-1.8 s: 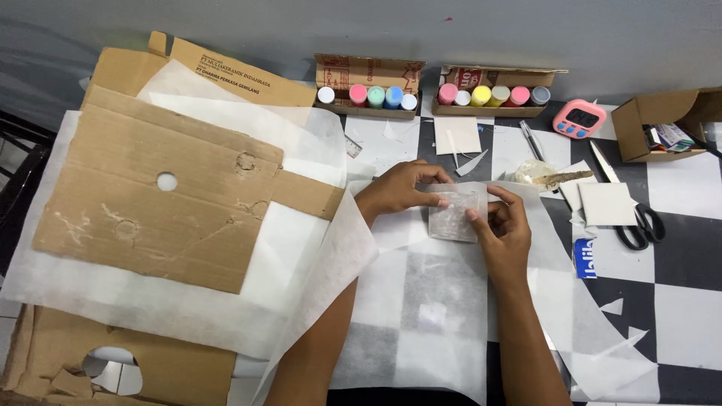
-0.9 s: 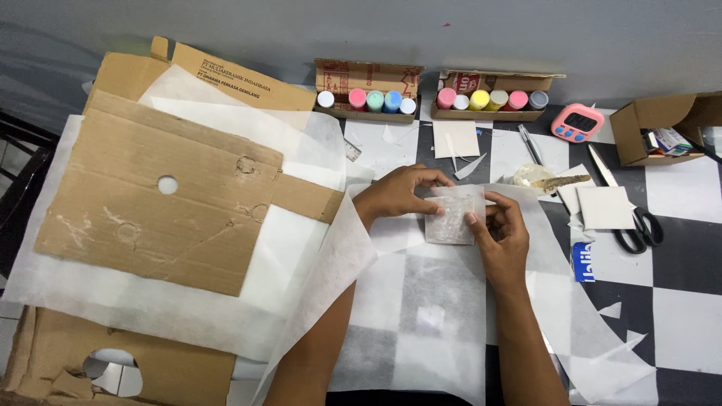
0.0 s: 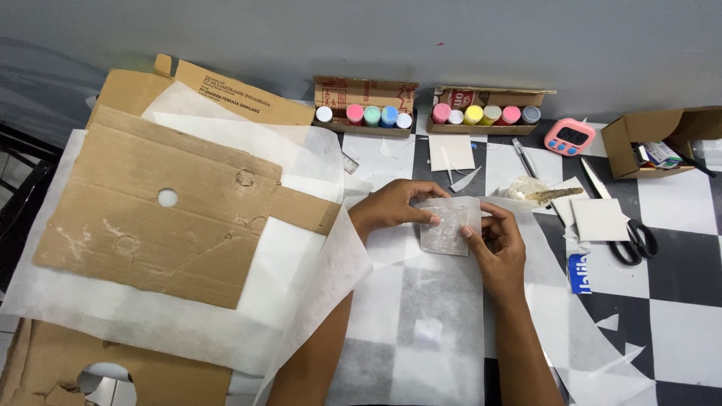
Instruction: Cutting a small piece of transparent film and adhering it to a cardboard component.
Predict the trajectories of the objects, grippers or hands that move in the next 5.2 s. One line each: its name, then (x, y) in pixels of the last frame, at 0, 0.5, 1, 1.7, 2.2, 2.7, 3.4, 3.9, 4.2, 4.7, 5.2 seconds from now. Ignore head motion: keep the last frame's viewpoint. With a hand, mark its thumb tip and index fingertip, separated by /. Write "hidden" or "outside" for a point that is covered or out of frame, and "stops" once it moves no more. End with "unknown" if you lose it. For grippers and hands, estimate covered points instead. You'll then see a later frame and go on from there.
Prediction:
small film-covered cardboard square: (446, 229) (446, 230) (444, 226) (447, 230) (447, 229) (447, 226) (445, 228) (444, 227) (443, 226) (440, 229) (403, 221)
large translucent film sheet: (397, 307) (397, 301) (394, 293) (398, 293) (399, 289) (399, 288) (397, 289) (397, 291) (394, 290) (391, 291) (371, 298)
left hand: (440, 225)/(451, 203) (438, 227)/(453, 199) (433, 219)/(439, 208) (438, 225)/(430, 217) (438, 222)/(431, 216) (437, 221)/(429, 215) (428, 214)/(404, 216) (434, 222)/(424, 210) (434, 225)/(431, 214) (435, 230)/(441, 222) (400, 223)/(406, 210)
right hand: (465, 228)/(483, 203) (464, 229)/(481, 204) (464, 227)/(486, 197) (466, 228)/(483, 201) (464, 230)/(482, 202) (464, 233)/(482, 201) (459, 233)/(466, 205) (457, 233)/(465, 205) (456, 232)/(465, 205) (454, 235)/(476, 194) (471, 229)/(470, 209)

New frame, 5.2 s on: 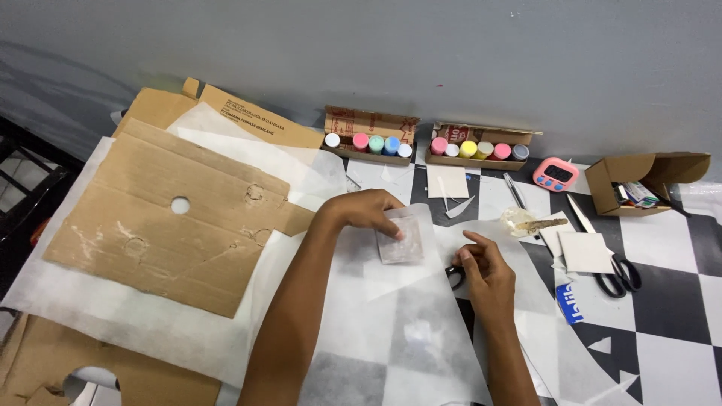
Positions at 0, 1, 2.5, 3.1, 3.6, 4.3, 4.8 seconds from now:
small film-covered cardboard square: (400, 240) (385, 235) (389, 233) (392, 217) (390, 213) (393, 214) (396, 217)
large translucent film sheet: (367, 314) (356, 313) (358, 312) (358, 297) (354, 294) (354, 298) (351, 300)
black-handled scissors: (457, 282) (457, 282) (457, 282) (452, 302) (458, 306) (454, 248) (410, 238)
curved translucent film offcut: (551, 336) (505, 333) (556, 290) (548, 299) stops
left hand: (398, 242)/(404, 231) (387, 233)/(381, 228) (390, 231)/(392, 228) (393, 214)/(387, 211) (391, 210)/(384, 206) (394, 209)/(384, 207) (397, 213)/(389, 211)
right hand: (464, 252)/(464, 232) (462, 303)/(464, 286) (541, 298)/(496, 284) (507, 325)/(489, 303) (515, 329)/(494, 309) (539, 305)/(525, 260) (520, 278)/(507, 251)

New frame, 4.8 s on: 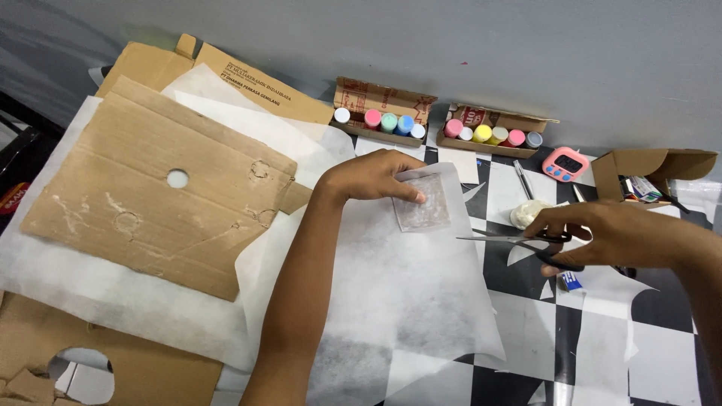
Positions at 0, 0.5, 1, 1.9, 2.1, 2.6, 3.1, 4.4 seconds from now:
black-handled scissors: (525, 241) (512, 234) (510, 230) (502, 230) (502, 229) (495, 231) (492, 231) (478, 235)
right hand: (544, 270)/(529, 242) (536, 253)/(516, 237) (541, 232)/(515, 232) (527, 240)/(503, 231) (531, 238)/(501, 225) (524, 239)/(496, 229) (520, 239)/(491, 230) (502, 245)/(476, 233)

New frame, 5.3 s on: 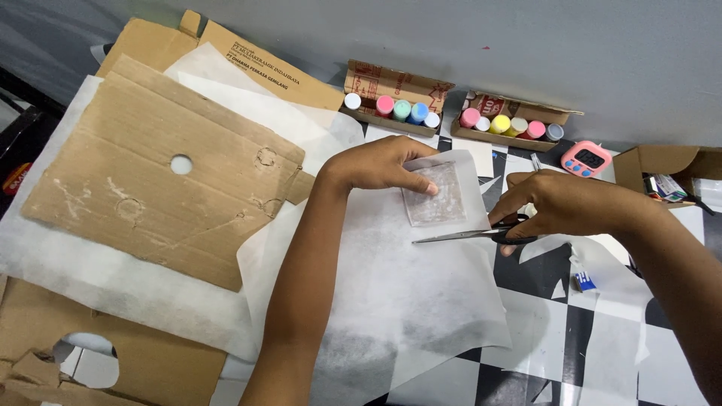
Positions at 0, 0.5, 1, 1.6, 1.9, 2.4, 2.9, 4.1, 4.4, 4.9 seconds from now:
small film-covered cardboard square: (433, 193) (432, 193) (434, 193) (425, 143) (434, 179) (426, 204) stops
large translucent film sheet: (379, 282) (379, 282) (378, 280) (450, 271) (468, 295) (469, 309) (467, 311) stops
black-handled scissors: (482, 233) (477, 234) (474, 236) (521, 248) (497, 259) (482, 261) (477, 258) (468, 257) stops
left hand: (437, 190)/(432, 186) (437, 191)/(434, 188) (438, 190)/(428, 187) (424, 141)/(422, 128) (435, 172)/(430, 162) (424, 201)/(419, 184) (426, 205)/(421, 191) stops
right hand: (506, 243)/(486, 229) (502, 242)/(484, 230) (500, 246)/(481, 230) (544, 285)/(521, 250) (506, 301)/(501, 259) (491, 302)/(487, 262) (482, 294)/(481, 252) (478, 290)/(475, 256) stops

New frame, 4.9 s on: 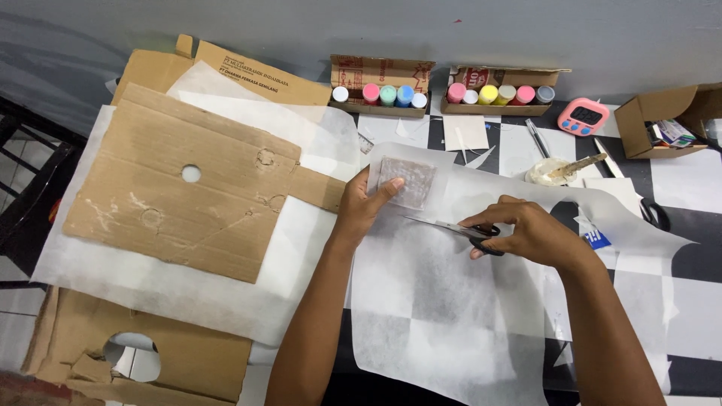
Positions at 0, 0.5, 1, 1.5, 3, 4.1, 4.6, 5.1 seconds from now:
black-handled scissors: (458, 229) (458, 228) (454, 233) (455, 230) (447, 229) (438, 225) (435, 227) (432, 225)
right hand: (470, 260)/(464, 226) (470, 260)/(464, 229) (464, 262)/(458, 229) (466, 259)/(458, 232) (456, 257)/(450, 229) (450, 249)/(441, 224) (444, 251)/(439, 224) (436, 252)/(434, 225)

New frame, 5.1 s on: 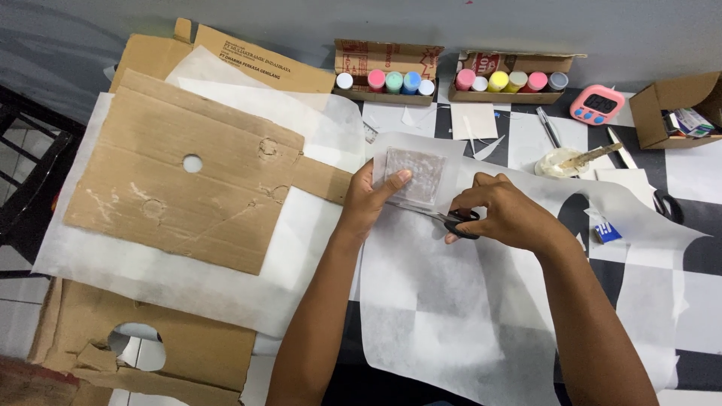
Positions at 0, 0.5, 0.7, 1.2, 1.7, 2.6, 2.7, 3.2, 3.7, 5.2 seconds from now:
small film-covered cardboard square: (413, 176) (413, 178) (414, 178) (412, 177) (407, 174) (431, 189) (446, 168) (448, 166) (443, 165) (460, 178)
large translucent film sheet: (457, 279) (459, 281) (458, 282) (461, 287) (464, 289) (472, 293) stops
black-handled scissors: (438, 215) (437, 216) (437, 217) (435, 217) (434, 215) (494, 164) (512, 158) (508, 158) (504, 159) (522, 169)
left hand: (410, 171)/(405, 161) (409, 173)/(404, 163) (410, 174)/(405, 163) (410, 173)/(404, 164) (405, 169)/(397, 161) (430, 189)/(426, 169) (423, 166)/(415, 149) (444, 172)/(438, 165) (438, 169)/(433, 161) (447, 182)/(438, 151)
right hand: (442, 244)/(440, 216) (444, 245)/(447, 225) (445, 246)/(450, 229) (442, 244)/(448, 230) (445, 245)/(443, 224) (448, 199)/(472, 175) (461, 177)/(488, 163) (461, 176)/(484, 166) (461, 175)/(483, 164) (476, 173)/(495, 160)

